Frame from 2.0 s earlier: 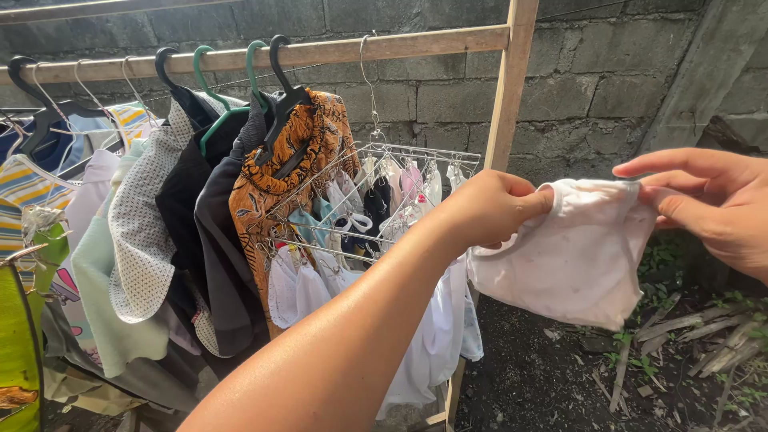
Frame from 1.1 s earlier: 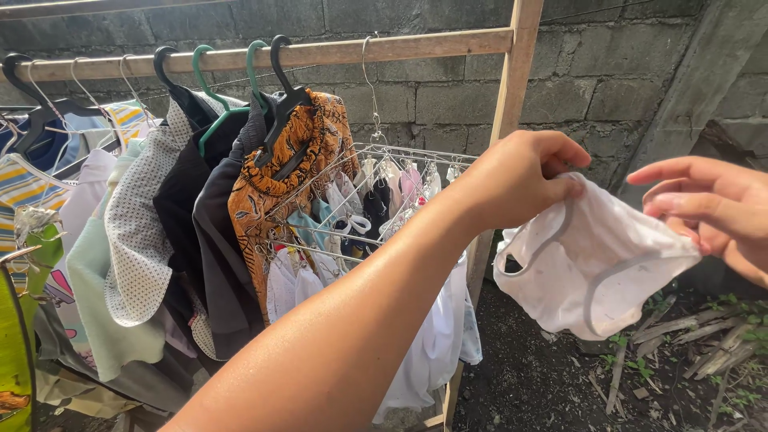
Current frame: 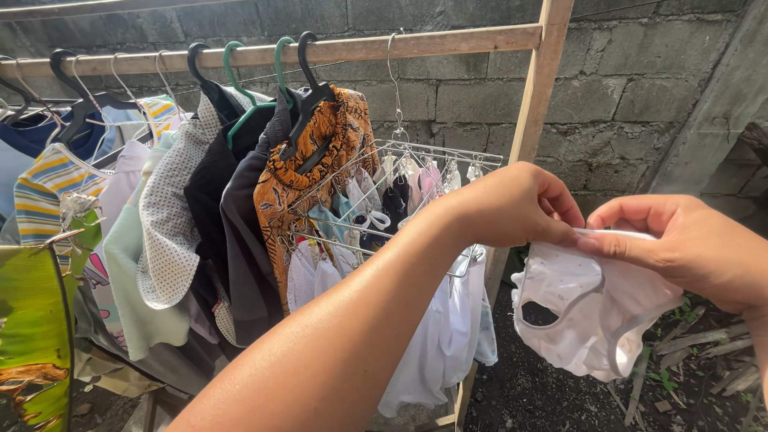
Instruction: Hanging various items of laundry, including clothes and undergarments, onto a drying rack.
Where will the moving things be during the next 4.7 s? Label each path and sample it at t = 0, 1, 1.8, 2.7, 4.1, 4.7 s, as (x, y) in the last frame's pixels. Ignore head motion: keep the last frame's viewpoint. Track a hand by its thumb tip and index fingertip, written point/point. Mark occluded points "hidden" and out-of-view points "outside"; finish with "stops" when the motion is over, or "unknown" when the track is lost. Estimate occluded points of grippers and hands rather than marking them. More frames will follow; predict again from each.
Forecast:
pale pink underwear with grey trim: (588, 302) (462, 302) (467, 298) (452, 274) hidden hidden
metal wire clip hanger: (396, 198) (407, 202) (408, 194) (408, 193) (359, 208) (337, 208)
left hand: (574, 244)/(573, 232) (415, 236)/(405, 244) (428, 215)/(415, 235) (427, 225)/(416, 215) (362, 240)/(381, 226) (304, 240)/(306, 237)
right hand: (588, 239)/(587, 240) (434, 259)/(430, 261) (434, 251)/(432, 246) (432, 255)/(435, 250) (360, 302)/(364, 293) (352, 294)/(388, 287)

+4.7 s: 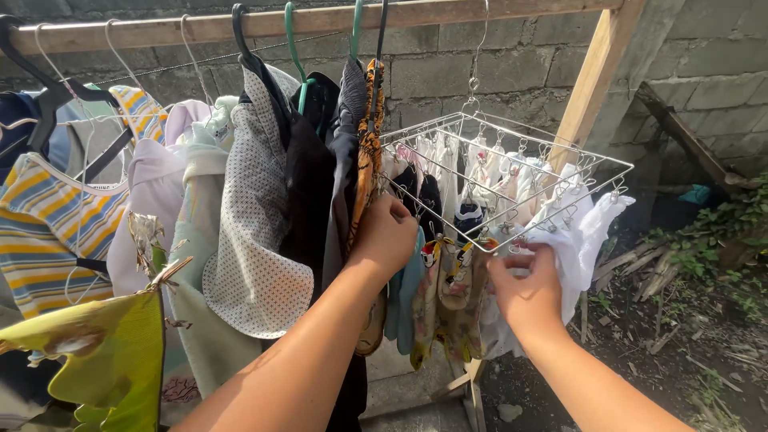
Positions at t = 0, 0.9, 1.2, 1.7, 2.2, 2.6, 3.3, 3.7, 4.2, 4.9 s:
yellow cartoon-print socks: (450, 300) (452, 326) (457, 307) (448, 303) (448, 303) (459, 306) (476, 269) (445, 301) (451, 305) (417, 316)
teal socks: (404, 294) (404, 294) (404, 294) (404, 283) (404, 277) (407, 318) (426, 355) (392, 358) stops
left hand: (411, 221)/(406, 218) (455, 272)/(456, 258) (450, 264)/(446, 252) (466, 219)/(449, 223) (414, 226)/(394, 200) (445, 258)/(445, 246) (447, 262)/(427, 273) (430, 259)/(443, 266) (424, 253)/(439, 258) (413, 259)/(433, 277)
right hand: (493, 260)/(517, 247) (527, 244)/(521, 239) (509, 247)/(510, 243) (515, 275)/(523, 262) (506, 275)/(525, 262) (431, 349)/(461, 312) (449, 326)/(476, 270) (450, 316)/(493, 270) (472, 316)/(478, 309) (482, 312)/(476, 302)

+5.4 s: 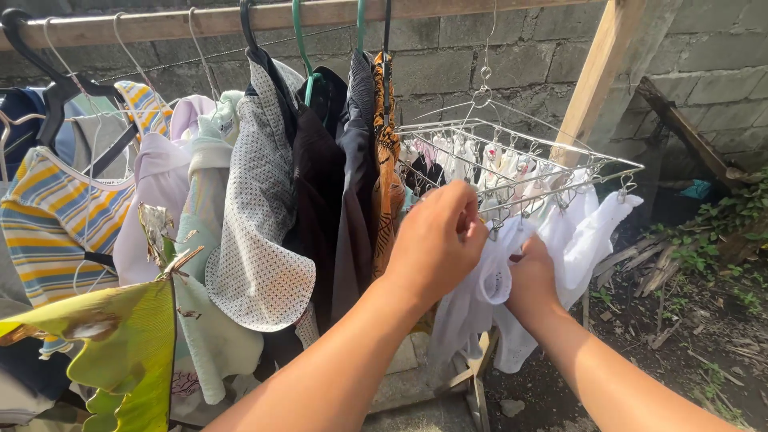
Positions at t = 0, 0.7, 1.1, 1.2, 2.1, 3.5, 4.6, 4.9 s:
metal wire clip hanger: (504, 166) (598, 155) (605, 149) (616, 148) (639, 155) outside stops
white animal-print baby garment: hidden hidden (548, 289) (555, 294) (557, 330) (668, 241) (677, 202) (687, 255)
yellow cartoon-print socks: (426, 301) (439, 292) (439, 292) (439, 292) hidden hidden hidden hidden
left hand: (479, 221)/(466, 215) (503, 222)/(523, 213) (491, 209)/(500, 211) (488, 219)/(503, 213) (582, 201)/(573, 187) (666, 143)/(652, 169) (654, 142)/(622, 154) (728, 178)/(684, 173)
right hand: (484, 258)/(500, 233) (521, 248)/(510, 229) (527, 247)/(531, 254) (536, 243)/(556, 237) (532, 306)/(531, 302) (664, 166)/(651, 154) (727, 119)/(685, 132) (705, 163)/(650, 185)

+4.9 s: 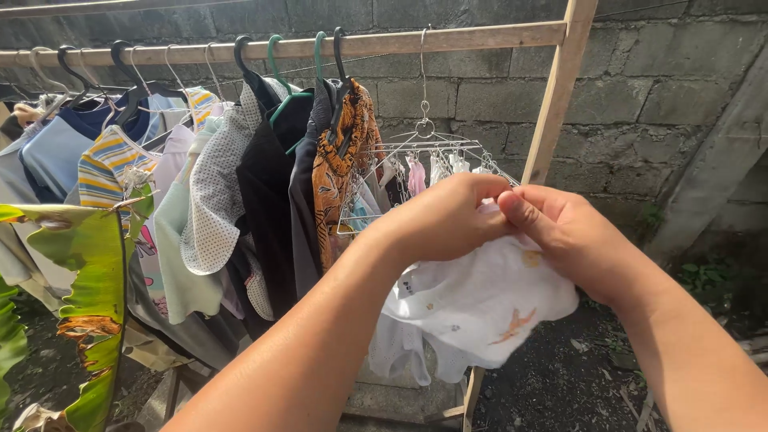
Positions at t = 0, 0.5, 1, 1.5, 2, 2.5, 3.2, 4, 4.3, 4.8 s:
metal wire clip hanger: (422, 178) (422, 178) (422, 178) (422, 178) (422, 178) (422, 178) (422, 178) (369, 160) (366, 161) (359, 158)
white animal-print baby garment: (486, 294) (469, 310) (471, 282) (474, 294) (466, 296) (456, 349) (425, 339) (430, 324) (431, 323) (416, 314)
left hand: (524, 220)/(516, 212) (508, 194)/(495, 207) (448, 240)/(441, 233) (380, 295)/(368, 274) (377, 246)/(355, 256) (425, 300)/(432, 280) (399, 247)/(396, 233) (388, 235)/(407, 232) (387, 238)/(410, 232) (392, 240)/(399, 226)
right hand: (508, 202)/(484, 219) (493, 235)/(491, 216) (565, 204)/(544, 194) (591, 220)/(589, 226) (601, 264)/(593, 246) (422, 308)/(422, 266) (429, 270)/(413, 277) (409, 267)/(400, 255) (410, 262)/(410, 255) (408, 264)/(411, 259)

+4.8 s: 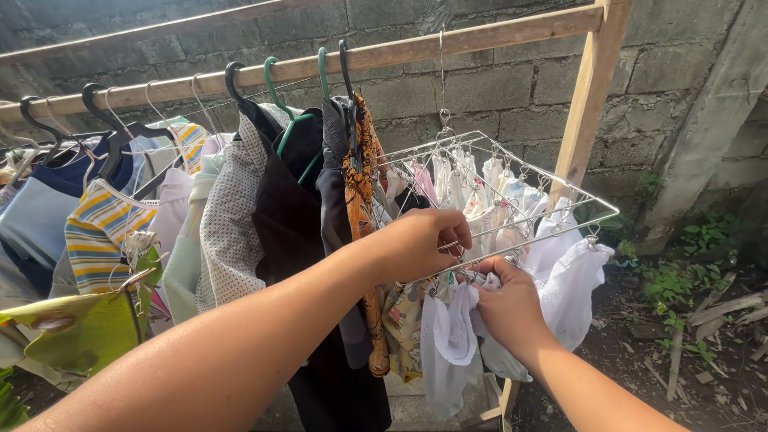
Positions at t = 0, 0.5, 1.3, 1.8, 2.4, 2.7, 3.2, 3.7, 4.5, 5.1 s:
white animal-print baby garment: (498, 342) (498, 344) (491, 342) (491, 340) (502, 338) (517, 331) (532, 316) (524, 309) (521, 309) (514, 311)
left hand: (459, 265)/(462, 247) (453, 268)/(451, 249) (450, 264)/(434, 256) (447, 262)/(430, 256) (460, 252)/(443, 227) (528, 233)/(556, 205) (531, 240)/(540, 215) (545, 237)/(532, 231) (541, 226)/(529, 229) (541, 244)/(527, 240)
right hand: (467, 283)/(468, 277) (469, 281)/(470, 277) (464, 276)/(464, 273) (458, 276)/(457, 276) (500, 275)/(499, 271) (508, 268)/(502, 256) (540, 257)/(541, 247) (544, 262)/(546, 249) (540, 258)/(536, 250) (549, 253)/(539, 240)

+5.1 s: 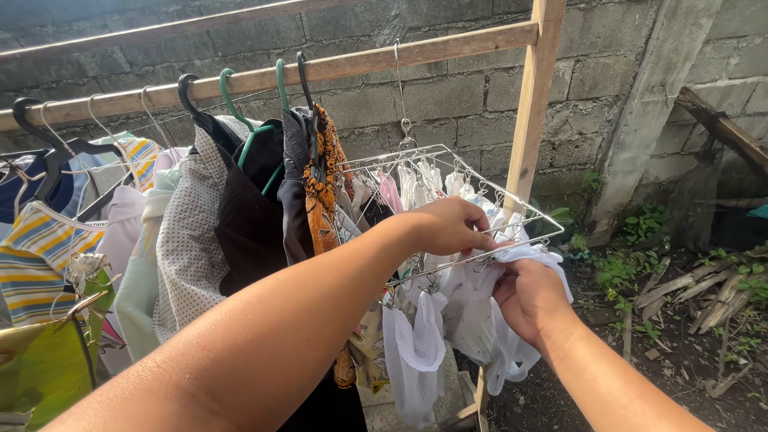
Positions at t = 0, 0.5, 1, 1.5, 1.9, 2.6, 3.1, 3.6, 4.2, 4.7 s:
metal wire clip hanger: (432, 206) (428, 208) (438, 212) (442, 209) (433, 210) (446, 209) (455, 201) (455, 201) (461, 204) (453, 201)
white animal-print baby garment: (474, 312) (449, 321) hidden hidden hidden hidden hidden hidden hidden hidden
white and blue patterned baby top: hidden hidden (519, 295) (539, 311) (532, 316) (545, 339) (569, 303) (570, 318) (556, 343) (573, 327)
left hand: (494, 246)/(482, 243) (488, 230)/(473, 242) (459, 243)/(426, 247) (453, 230)/(437, 212) (455, 235)/(457, 224) (457, 207)/(452, 205) (600, 315)/(554, 312) (592, 357)/(564, 373) (511, 236)/(506, 229) (522, 237)/(493, 241)
right hand: (502, 254)/(493, 243) (561, 281)/(557, 309) (509, 247)/(504, 223) (506, 243)/(497, 235) (515, 250)/(493, 249) (513, 293)/(529, 313) (561, 225)/(555, 248) (561, 217)/(538, 240) (536, 248)/(517, 255) (532, 269)/(527, 271)

